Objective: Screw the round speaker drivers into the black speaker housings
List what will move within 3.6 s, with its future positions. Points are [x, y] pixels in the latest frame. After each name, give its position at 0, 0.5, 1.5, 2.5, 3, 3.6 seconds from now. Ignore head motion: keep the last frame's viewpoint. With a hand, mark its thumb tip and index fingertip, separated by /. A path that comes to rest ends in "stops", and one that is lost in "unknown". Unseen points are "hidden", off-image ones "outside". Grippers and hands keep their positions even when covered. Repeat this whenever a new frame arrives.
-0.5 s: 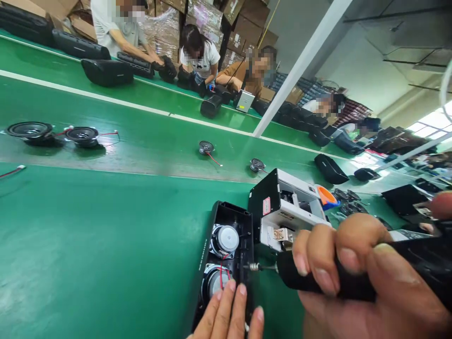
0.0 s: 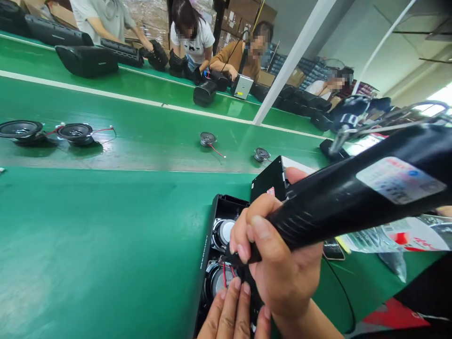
black electric screwdriver: [346, 196] [421, 230] outside hidden outside [314, 319]
black speaker housing: hidden hidden [242, 213] [142, 264] [191, 294] [190, 298]
right hand: [253, 214]/[291, 171] [342, 207]/[394, 191] [377, 224]/[438, 203] outside unknown

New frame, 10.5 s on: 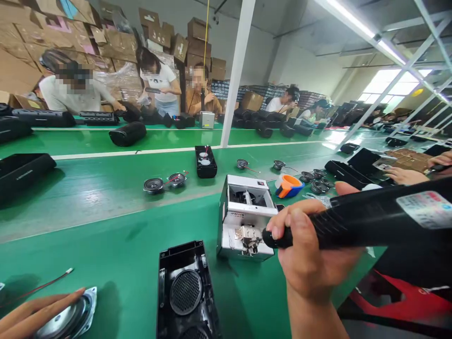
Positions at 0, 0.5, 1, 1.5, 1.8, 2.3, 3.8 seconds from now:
black electric screwdriver: [360, 218] [282, 212] [276, 237] [243, 203] [243, 204] [242, 193] [218, 196]
black speaker housing: [187, 299] [187, 299] [181, 303] [176, 290] [177, 288] [183, 286] [199, 300]
round speaker driver with red wire: hidden hidden [188, 300] [186, 290] [187, 289] [187, 289] [191, 290]
right hand: [287, 209]/[321, 186] [247, 222]/[259, 210] [249, 218]/[282, 191] [202, 221]/[217, 193] [199, 224]/[216, 196] [198, 220]/[209, 199] [182, 241]/[201, 225]

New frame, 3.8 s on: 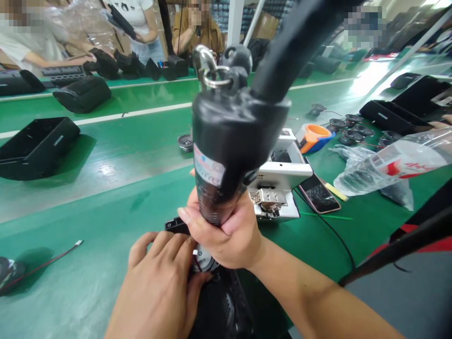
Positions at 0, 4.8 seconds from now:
black speaker housing: [210, 287] [194, 332]

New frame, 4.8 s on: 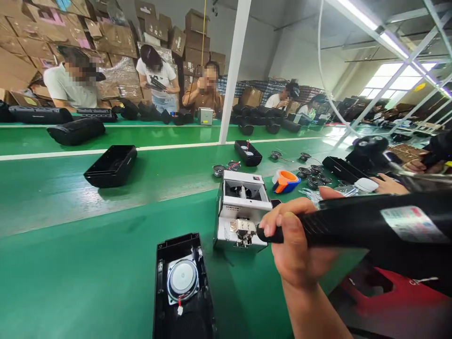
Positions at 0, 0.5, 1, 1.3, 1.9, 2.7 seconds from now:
black electric screwdriver: [360, 224] [294, 218] [251, 272] [247, 268] [256, 266] [233, 209]
black speaker housing: [184, 294] [176, 306] [174, 299] [175, 296] [175, 290] [190, 294]
round speaker driver with red wire: hidden outside outside [190, 337] [189, 331] [193, 328]
right hand: [285, 211]/[318, 193] [252, 226]/[267, 199] [234, 270]/[254, 232] [222, 269]/[239, 234] [214, 281]/[216, 262] [187, 267]/[201, 229]

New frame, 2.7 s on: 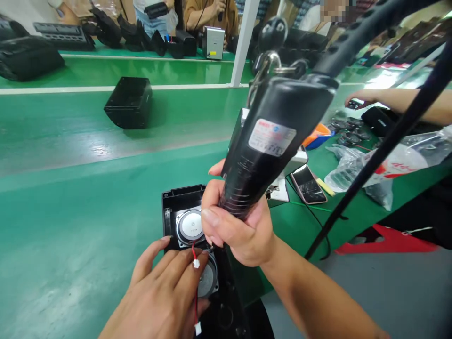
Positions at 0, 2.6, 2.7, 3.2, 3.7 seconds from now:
black electric screwdriver: [265, 146] [307, 267] [304, 274] hidden hidden
black speaker housing: [199, 259] [187, 238] [189, 239] [189, 240] [211, 232]
round speaker driver with red wire: [203, 274] [202, 244] stops
left hand: [192, 279]/[212, 262] [195, 254]/[204, 240] [193, 254]/[204, 238] [189, 254]/[202, 243] [195, 219]/[230, 203]
right hand: [194, 219]/[213, 174] [264, 263]/[308, 221] [248, 270]/[289, 235] unknown

